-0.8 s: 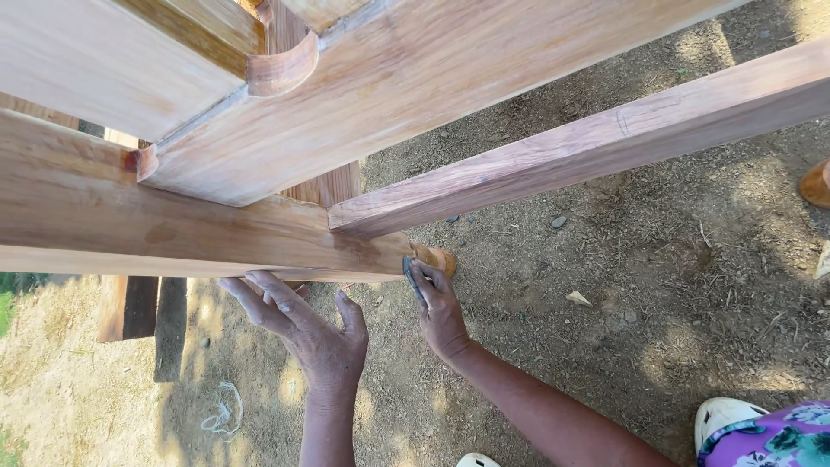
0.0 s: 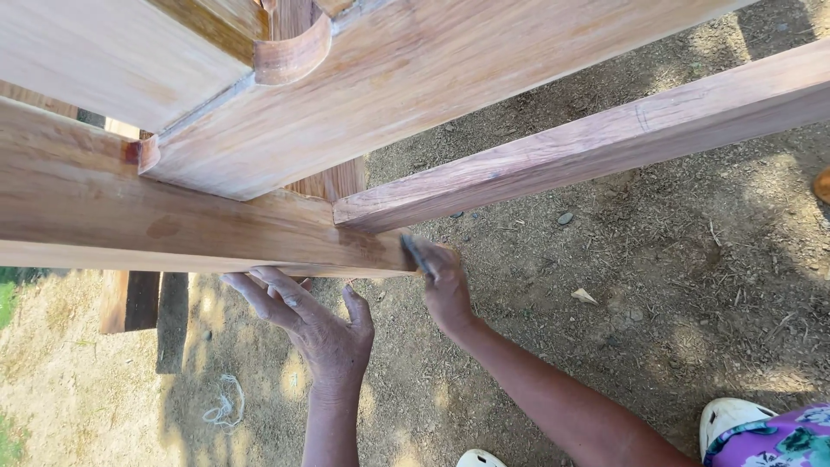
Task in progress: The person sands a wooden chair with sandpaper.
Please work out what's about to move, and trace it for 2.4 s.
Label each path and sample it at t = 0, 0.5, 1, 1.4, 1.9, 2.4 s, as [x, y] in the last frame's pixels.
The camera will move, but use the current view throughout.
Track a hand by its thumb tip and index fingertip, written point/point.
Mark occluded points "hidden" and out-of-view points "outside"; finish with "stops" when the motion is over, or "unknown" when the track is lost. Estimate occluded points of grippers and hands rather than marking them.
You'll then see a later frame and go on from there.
folded dark gray sandpaper: [416, 256] [408, 260] [450, 255] [415, 263] [430, 261] [447, 239]
right hand: [435, 265]/[419, 236] [424, 269]/[407, 242] [458, 271]/[454, 244] [426, 275]/[416, 252] [441, 270]/[428, 252] [456, 253]/[450, 228]

